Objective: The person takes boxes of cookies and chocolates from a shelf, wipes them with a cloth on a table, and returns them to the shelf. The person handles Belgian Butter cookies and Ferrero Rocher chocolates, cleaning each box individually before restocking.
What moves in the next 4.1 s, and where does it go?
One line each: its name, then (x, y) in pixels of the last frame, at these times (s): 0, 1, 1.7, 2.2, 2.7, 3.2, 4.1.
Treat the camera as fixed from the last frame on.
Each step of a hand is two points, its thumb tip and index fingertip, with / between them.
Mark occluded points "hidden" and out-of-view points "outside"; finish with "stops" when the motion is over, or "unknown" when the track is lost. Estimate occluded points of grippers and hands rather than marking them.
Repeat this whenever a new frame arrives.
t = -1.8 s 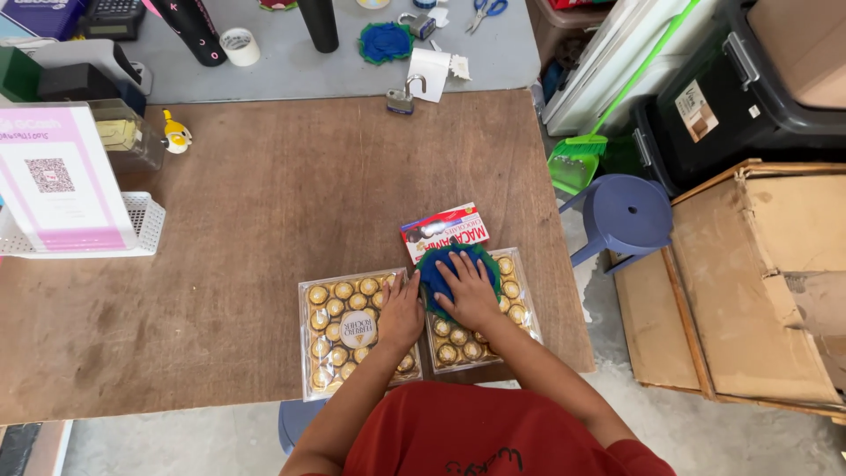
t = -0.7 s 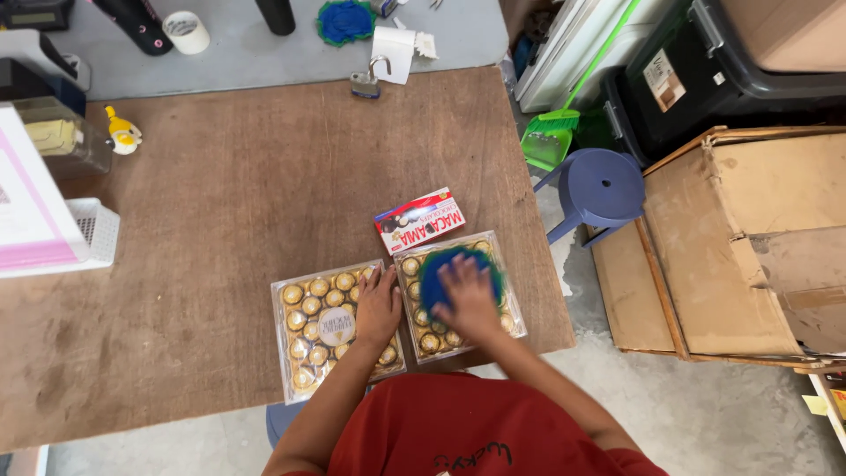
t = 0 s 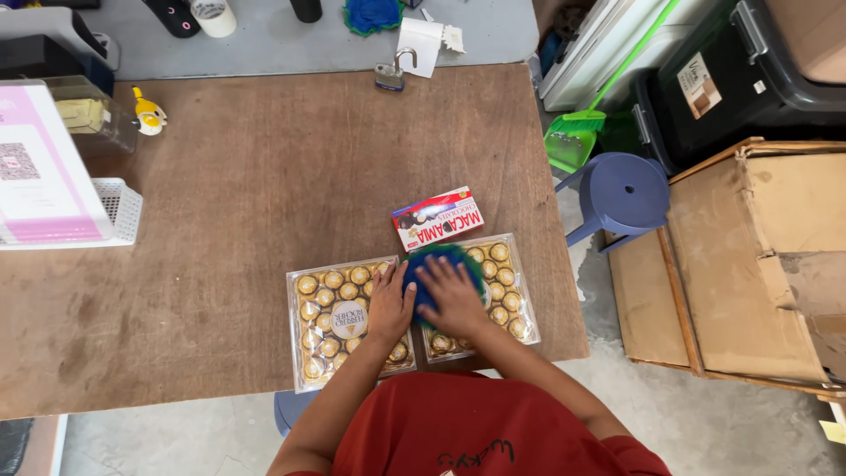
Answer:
blue cloth with green edge: (443, 282) (444, 311) (464, 281) (440, 270) (460, 301) (491, 293) (446, 309)
left hand: (412, 285)/(404, 263) (418, 286)/(402, 257) (413, 289)/(404, 264) (403, 290)/(400, 265) (407, 287)/(404, 264) (462, 314)/(454, 286) (419, 306)/(407, 271)
right hand: (424, 302)/(425, 263) (426, 340)/(421, 299) (447, 308)/(445, 267) (420, 294)/(418, 258) (443, 316)/(439, 295) (500, 269)/(499, 262) (446, 347)/(434, 307)

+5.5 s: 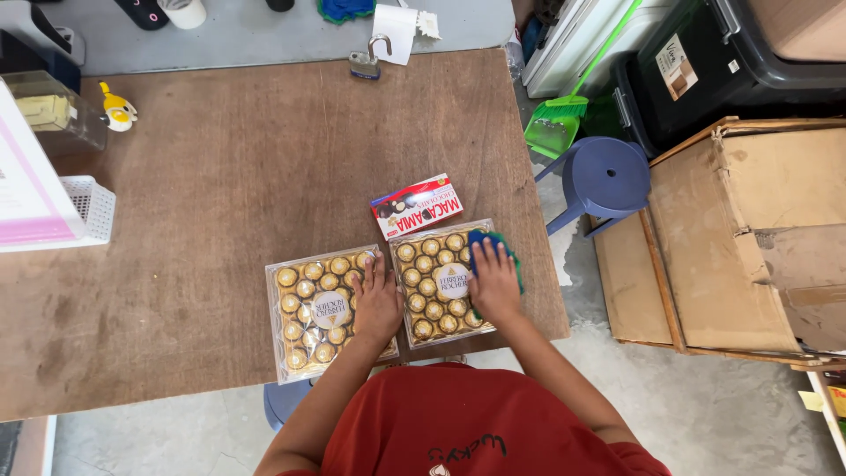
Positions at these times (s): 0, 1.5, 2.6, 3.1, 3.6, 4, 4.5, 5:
blue cloth with green edge: (493, 262) (523, 235) (522, 255) (523, 258) (475, 272) (450, 291) (543, 273) (544, 264)
clear Ferrero Rocher chocolate box: (451, 282) (469, 269) (489, 274) (479, 280) (481, 273) (484, 271) (476, 279) (473, 279)
left hand: (400, 291)/(390, 271) (445, 293)/(429, 253) (471, 299)/(457, 268) (451, 311)/(436, 281) (436, 310)/(421, 293) (434, 314)/(419, 298) (441, 304)/(426, 270) (433, 293)/(421, 262)
right hand: (465, 279)/(471, 247) (524, 238)/(536, 214) (518, 266)/(528, 232) (513, 267)/(521, 238) (473, 294)/(474, 264) (448, 316)/(448, 276) (534, 277)/(538, 242) (552, 263)/(553, 244)

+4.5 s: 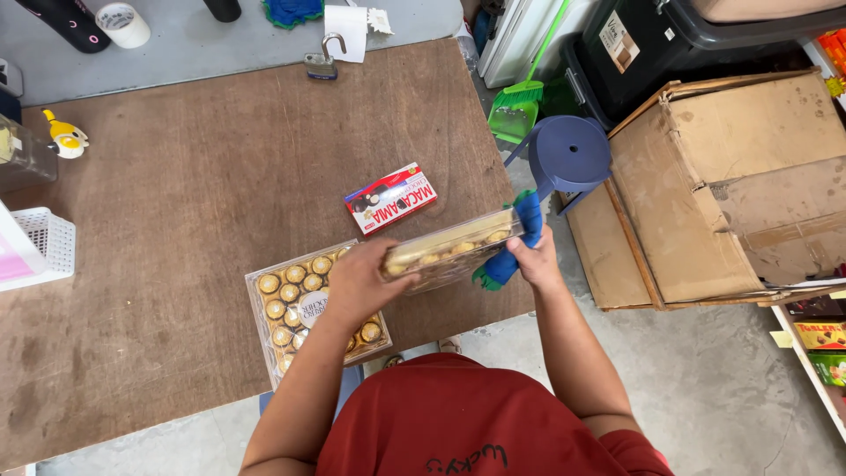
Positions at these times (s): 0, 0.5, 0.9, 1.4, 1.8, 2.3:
blue cloth with green edge: (516, 239) (516, 233) (414, 267) (495, 256) (383, 279) (447, 264)
left hand: (420, 279)/(403, 247) (412, 271)/(397, 243) (410, 284)/(402, 259) (417, 288)/(405, 259) (400, 280)/(400, 268) (408, 293)/(399, 267)
right hand: (507, 244)/(508, 210) (524, 230)/(523, 213) (398, 278)/(416, 226) (482, 245)/(488, 216) (381, 289)/(381, 244) (435, 282)/(441, 234)

